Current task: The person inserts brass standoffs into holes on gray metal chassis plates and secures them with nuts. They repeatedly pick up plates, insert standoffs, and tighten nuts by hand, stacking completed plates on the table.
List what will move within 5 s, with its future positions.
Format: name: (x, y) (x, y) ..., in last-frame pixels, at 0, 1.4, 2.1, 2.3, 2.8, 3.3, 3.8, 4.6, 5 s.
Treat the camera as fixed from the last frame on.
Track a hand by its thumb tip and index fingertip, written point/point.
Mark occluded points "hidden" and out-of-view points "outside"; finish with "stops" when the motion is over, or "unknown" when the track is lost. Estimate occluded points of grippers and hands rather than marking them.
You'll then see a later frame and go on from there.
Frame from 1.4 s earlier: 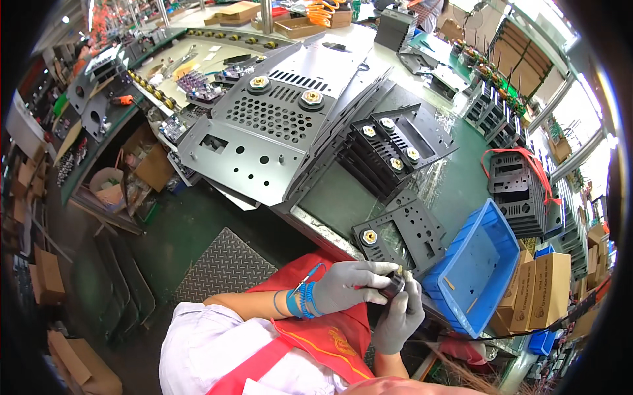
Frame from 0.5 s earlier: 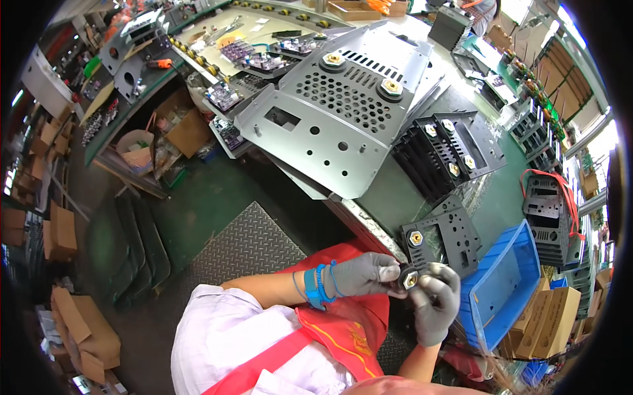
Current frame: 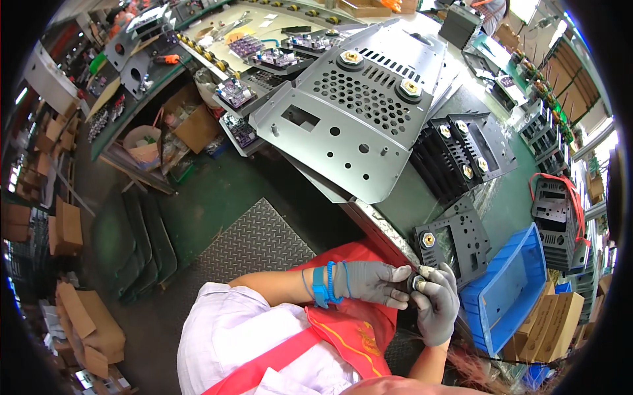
gray metal chassis plate: (453, 247) (437, 254) (447, 255) (445, 256) (440, 259) (443, 258) (449, 230) (461, 147) (467, 149)
black and brass standoff: (414, 282) (416, 290) (421, 285) (422, 287) (422, 289) (423, 289) (435, 275) (464, 201) (472, 167)
silver hex nut with black washer: (418, 282) (440, 263) (422, 285) (424, 286) (424, 289) (430, 286) hidden hidden (472, 167)
left hand: (403, 267)/(417, 281) (401, 279)/(414, 284) (414, 280)/(420, 286) (415, 278)/(423, 284) (410, 280)/(418, 287) (413, 278)/(418, 285) (421, 286)/(423, 261) (412, 249)/(419, 233) (436, 281)/(445, 266)
right hand: (410, 293)/(423, 286) (435, 270)/(446, 265) (423, 301)/(431, 285) (425, 301)/(430, 288) (422, 303)/(432, 286) (436, 300)/(439, 304) (423, 277)/(449, 241) (456, 151)/(463, 142) (521, 241)/(526, 223)

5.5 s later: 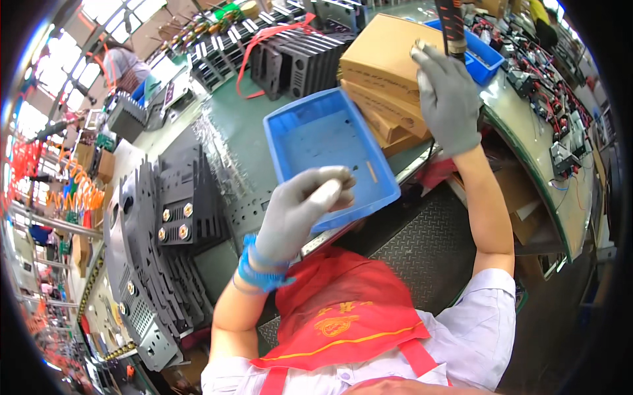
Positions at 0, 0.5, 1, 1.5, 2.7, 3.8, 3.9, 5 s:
brown cardboard box: (391, 54) (395, 62) (379, 84) (344, 87) (332, 116) (230, 146) (244, 144) (569, 202)
batch of black and brass standoffs: hidden hidden hidden (353, 91) (311, 147) (307, 170) stops
left hand: (333, 183)/(347, 176) (367, 93)/(371, 101) (318, 98)/(333, 108) (328, 122)/(345, 119) (368, 162)/(382, 154) (267, 176)/(258, 156) (288, 176)/(271, 161) (413, 287)/(415, 244)
right hand: (423, 72)/(418, 53) (438, 31)/(444, 36) (424, 125)/(428, 89) (400, 42)/(398, 15) (243, 13)/(234, 3) unknown

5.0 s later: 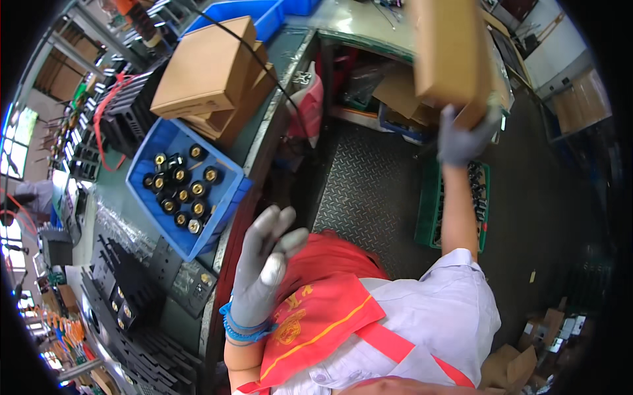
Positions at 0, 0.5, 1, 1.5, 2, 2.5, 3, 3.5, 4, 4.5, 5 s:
gray metal chassis plate: (183, 276) (183, 276) (188, 276) (191, 280) (191, 280) (191, 280) (191, 280) (191, 280) (205, 284) (194, 295) (187, 299)
brown cardboard box: (452, 54) (486, 56) (476, 68) stops
black and brass standoff: hidden hidden (189, 201) (192, 204) (217, 310) (222, 323) (222, 337) (221, 329) (234, 304) (217, 312) (210, 317)
silver hex nut with black washer: hidden hidden hidden hidden hidden (215, 330) (214, 344) (214, 334) (209, 300) (200, 312) (200, 327)
left hand: (276, 260)/(275, 211) (252, 273)/(251, 261) (226, 289)/(216, 287) (227, 302)/(212, 300) (230, 320)/(209, 320) (239, 329)/(228, 320) (228, 348)/(223, 332) (224, 334)/(229, 312) (232, 315)/(235, 293) (219, 331)/(227, 299) (215, 328)/(218, 302)
right hand: (452, 101)/(489, 96) (487, 84)/(507, 66) (220, 189)/(194, 193) (203, 210)/(176, 208) (231, 314)/(212, 299) (236, 322)/(220, 326) (214, 306)/(197, 301) (234, 332)/(215, 330) (226, 295)/(217, 290) (219, 304)/(208, 301) (216, 312)/(205, 315)

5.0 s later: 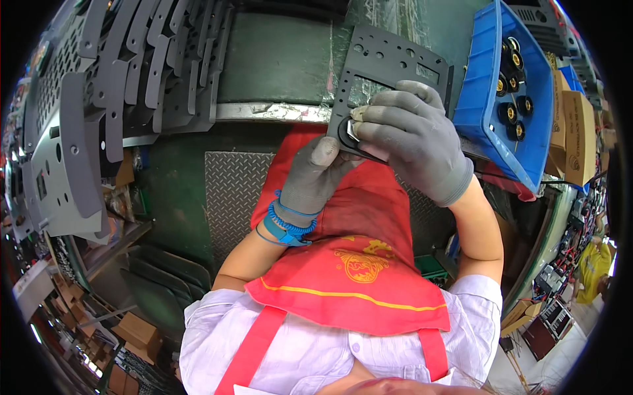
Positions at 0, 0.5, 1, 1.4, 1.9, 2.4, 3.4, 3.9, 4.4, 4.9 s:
gray metal chassis plate: (391, 91) (393, 101) (395, 103) (401, 100) (391, 108) (394, 103) (394, 103) (394, 103) (391, 107) (390, 109)
black and brass standoff: (351, 131) (353, 138) (355, 140) (356, 138) (339, 123) (338, 116) (338, 116) (338, 116) (335, 116) (331, 121)
silver hex nut with black washer: (354, 129) (353, 137) (353, 140) (359, 137) (340, 123) (338, 116) (338, 116) (338, 116) (335, 116) (331, 121)
black and brass standoff: (507, 113) (507, 113) (507, 113) (507, 113) (507, 113) (531, 112) (375, 185) (356, 177) (373, 169) (385, 164)
silver hex nut with black washer: hidden hidden hidden hidden hidden hidden (385, 189) (366, 179) (417, 107) (403, 116)
left hand: (327, 141)/(357, 126) (329, 142)/(356, 128) (330, 146)/(359, 136) (325, 142)/(350, 125) (299, 121)/(331, 112) (321, 170)/(334, 164) (357, 186)/(370, 180) (334, 176)/(365, 169) (336, 156)/(361, 150) (362, 167)/(386, 161)
right hand: (372, 146)/(362, 127) (372, 157)/(363, 136) (364, 156)/(362, 136) (359, 153)/(359, 131) (449, 159)/(443, 154) (521, 108)/(538, 86) (373, 247)/(362, 251) (369, 207)/(378, 185) (404, 134)/(416, 120) (400, 137)/(410, 120)

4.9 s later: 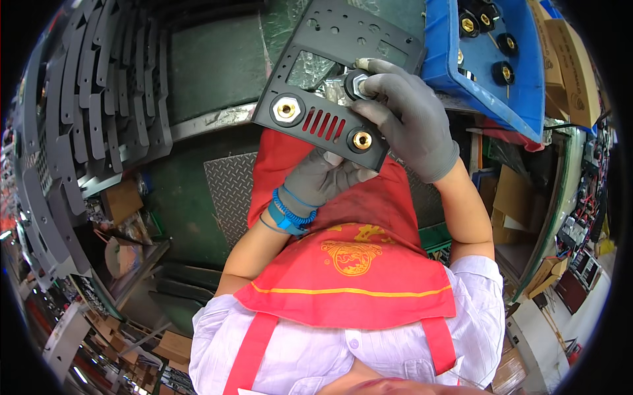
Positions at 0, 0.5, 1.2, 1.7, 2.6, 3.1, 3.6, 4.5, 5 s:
gray metal chassis plate: (341, 81) (337, 79) (341, 76) (343, 74) (341, 77) (328, 70) hidden hidden hidden
black and brass standoff: (287, 110) (282, 103) (281, 101) (282, 101) (280, 100) (271, 135) (215, 26) hidden hidden
silver hex nut with black washer: (287, 110) (282, 103) (281, 101) (282, 101) (280, 100) (271, 135) (215, 26) hidden hidden
black and brass standoff: (361, 140) (353, 137) (352, 135) (353, 136) (360, 136) (357, 155) (317, 43) outside outside
silver hex nut with black washer: (359, 85) (355, 137) (351, 135) (351, 136) (361, 136) hidden hidden outside outside
left hand: (332, 150)/(360, 137) (334, 145)/(359, 128) (329, 147)/(356, 129) (327, 149)/(354, 131) (334, 145)/(362, 129) (354, 178)/(355, 147) (313, 93)/(329, 63) outside unknown
right hand: (362, 109)/(368, 88) (371, 154)/(365, 137) (380, 154)/(363, 139) (372, 152)/(362, 137) (372, 165)/(392, 138) (360, 161)/(342, 106) unknown

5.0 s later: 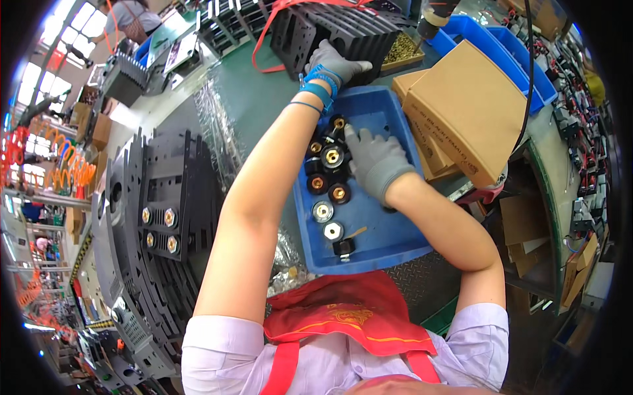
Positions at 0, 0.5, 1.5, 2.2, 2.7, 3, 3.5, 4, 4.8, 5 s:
small bunch of gray chassis plates: (309, 44) (316, 41) (251, 321) (264, 288) (259, 265) (254, 284) stops
black and brass standoff: hidden hidden hidden (372, 123) (376, 124) (370, 129) (305, 312) (294, 325) (287, 334) (286, 330)
left hand: (367, 66)/(326, 45) (373, 51)/(342, 38) (236, 384)/(217, 332) (258, 304)/(266, 284) (260, 279)/(285, 279) (272, 303)/(269, 299) (282, 308)/(278, 306) (289, 328)/(285, 326) (274, 340)/(285, 324) (276, 337)/(289, 323)
right hand: (357, 163)/(355, 128) (356, 162)/(351, 129) (359, 144)/(353, 120) (368, 128)/(364, 109) (369, 126)/(364, 104) (365, 143)/(364, 110) (313, 325)/(291, 290) (292, 317)/(289, 314) (301, 326)/(285, 324) (298, 338)/(286, 332)

